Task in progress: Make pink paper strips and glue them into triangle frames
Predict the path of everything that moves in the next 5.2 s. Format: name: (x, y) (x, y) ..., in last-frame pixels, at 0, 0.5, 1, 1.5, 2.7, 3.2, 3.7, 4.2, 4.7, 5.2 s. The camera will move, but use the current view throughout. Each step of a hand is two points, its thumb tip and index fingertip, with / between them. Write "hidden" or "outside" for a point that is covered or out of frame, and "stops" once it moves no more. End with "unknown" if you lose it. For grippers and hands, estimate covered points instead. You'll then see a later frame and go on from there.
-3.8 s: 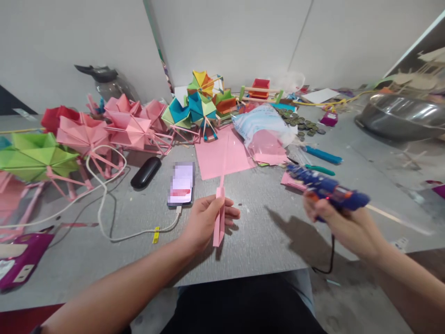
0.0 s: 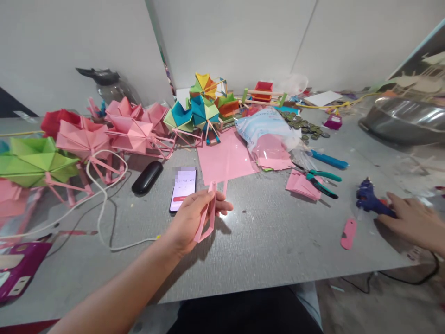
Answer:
folded pink paper strip (triangle frame): (207, 215) (223, 226) (231, 237) (234, 236) (241, 219) (240, 218) (240, 218) (237, 222) (236, 224) (235, 226)
left hand: (214, 188)/(222, 199) (237, 204)/(242, 220) (249, 217)/(257, 238) (247, 216)/(248, 237) (245, 220)/(247, 229) (243, 221)/(245, 227) stops

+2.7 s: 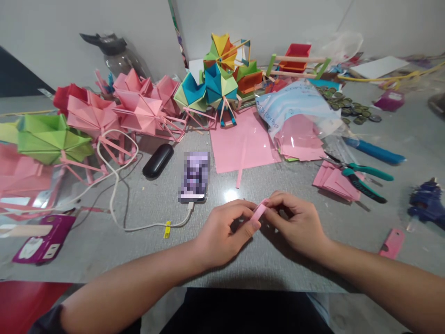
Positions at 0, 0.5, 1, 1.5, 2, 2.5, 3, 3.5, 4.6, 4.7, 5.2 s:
folded pink paper strip (triangle frame): (256, 216) (256, 215) (255, 214) (252, 219) (250, 221) (250, 224) (247, 231) (248, 236) (260, 238) (260, 239) (261, 244)
left hand: (261, 219)/(263, 229) (259, 219)/(261, 226) (259, 218)/(260, 226) (258, 218)/(258, 226) (259, 218)/(259, 225) (259, 219)/(259, 226) (261, 221)/(259, 229) (261, 222)/(257, 231) (264, 227)/(264, 234) (264, 228)/(265, 235) (274, 240)/(270, 243)
right hand: (260, 209)/(259, 213) (258, 210)/(258, 215) (259, 212)/(258, 218) (258, 212)/(259, 218) (259, 214)/(259, 220) (259, 213)/(259, 218) (259, 214)/(257, 219) (259, 215)/(258, 223) (264, 228)/(264, 226) (264, 229)/(264, 226) (271, 233)/(259, 224)

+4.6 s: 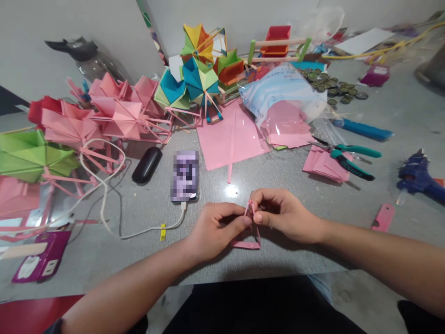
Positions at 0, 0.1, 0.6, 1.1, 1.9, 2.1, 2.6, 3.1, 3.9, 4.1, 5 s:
folded pink paper strip (triangle frame): (250, 231) (250, 232) (251, 237) (254, 241) (253, 222) (255, 216) (256, 219) (252, 226) (253, 223) (257, 224) (257, 220)
left hand: (253, 219)/(255, 226) (254, 221)/(256, 227) (262, 231)/(260, 234) (268, 235)/(258, 238) (249, 220)/(256, 221) (245, 213)/(250, 217) (239, 207)/(243, 208) (239, 213)/(245, 207) (235, 204)/(238, 201) (228, 204)/(227, 196) (238, 220)/(230, 218)
right hand: (251, 221)/(253, 218) (251, 222)/(253, 219) (257, 225)/(247, 217) (258, 222)/(252, 223) (260, 215)/(258, 215) (267, 207)/(265, 207) (270, 221)/(271, 223) (265, 242)/(265, 244) (270, 240)/(267, 243) (276, 233)/(272, 238) (275, 225)/(272, 229)

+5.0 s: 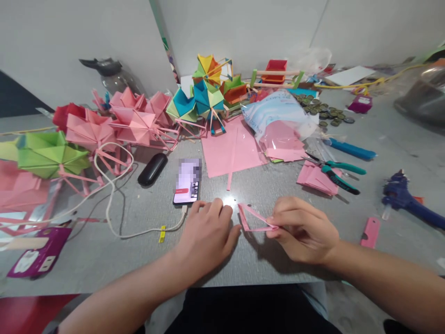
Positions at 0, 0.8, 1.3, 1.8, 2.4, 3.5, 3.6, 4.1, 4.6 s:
folded pink paper strip (triangle frame): (253, 221) (239, 240) (240, 245) (238, 246) (238, 247) (239, 250) (239, 249) (237, 246) (234, 254)
left hand: (236, 225)/(228, 223) (253, 231)/(246, 225) (253, 235)/(243, 233) (251, 234)/(243, 234) (250, 234)/(242, 234) (257, 242)/(243, 245) (257, 241)/(244, 246) (254, 241)/(246, 248) (252, 236)/(240, 235)
right hand: (268, 226)/(266, 229) (252, 222)/(251, 222) (250, 228)/(250, 230) (249, 226)/(251, 229) (248, 226)/(250, 228) (252, 240)/(252, 236) (251, 240)/(252, 237) (254, 234)/(256, 242) (261, 203)/(270, 219)

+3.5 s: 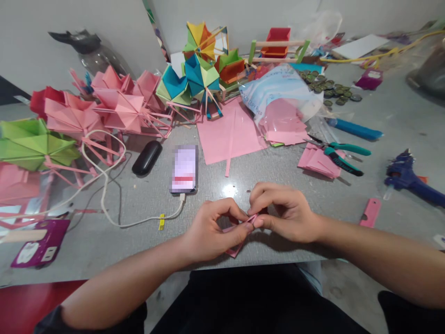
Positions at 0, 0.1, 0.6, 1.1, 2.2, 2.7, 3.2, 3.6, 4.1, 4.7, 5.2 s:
folded pink paper strip (triangle frame): (238, 235) (238, 234) (235, 231) (233, 239) (234, 238) (234, 242) (234, 245) (236, 244) (249, 200) (249, 193) (247, 191)
left hand: (256, 227)/(242, 230) (256, 226)/(243, 231) (254, 226)/(245, 233) (250, 221)/(238, 220) (251, 220)/(239, 217) (251, 226)/(241, 226) (254, 228)/(242, 227) (260, 225)/(243, 223) (233, 193)/(235, 209) (228, 190)/(227, 201) (235, 200)/(227, 191)
right hand: (251, 225)/(251, 221) (250, 225)/(251, 223) (253, 219)/(255, 227) (260, 188)/(270, 204) (250, 215)/(258, 206) (250, 218)/(251, 221) (251, 221)/(251, 224) (253, 216)/(253, 223) (273, 175)/(273, 181) (283, 172)/(280, 174) (285, 174)/(282, 179)

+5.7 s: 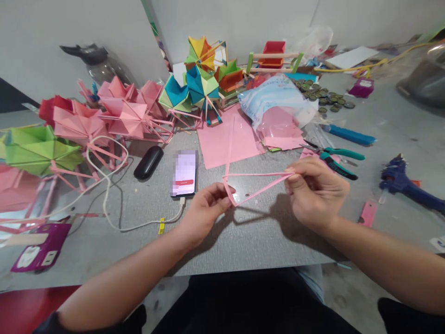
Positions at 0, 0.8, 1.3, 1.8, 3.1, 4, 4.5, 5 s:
folded pink paper strip (triangle frame): (249, 186) (248, 183) (240, 192) (238, 192) (237, 252) (249, 275) (246, 275) (238, 267)
left hand: (234, 197)/(229, 194) (184, 193)/(175, 166) (180, 182)/(175, 168) (181, 191)/(175, 158) (243, 212)/(243, 206) (245, 224)/(245, 227) (242, 222)/(245, 228) (239, 220)/(238, 229)
right hand: (288, 174)/(286, 176) (283, 167)/(281, 172) (268, 176)/(268, 181) (265, 178)/(264, 182) (242, 207)/(245, 213) (236, 230)/(244, 233) (234, 229)/(243, 233) (232, 226)/(240, 231)

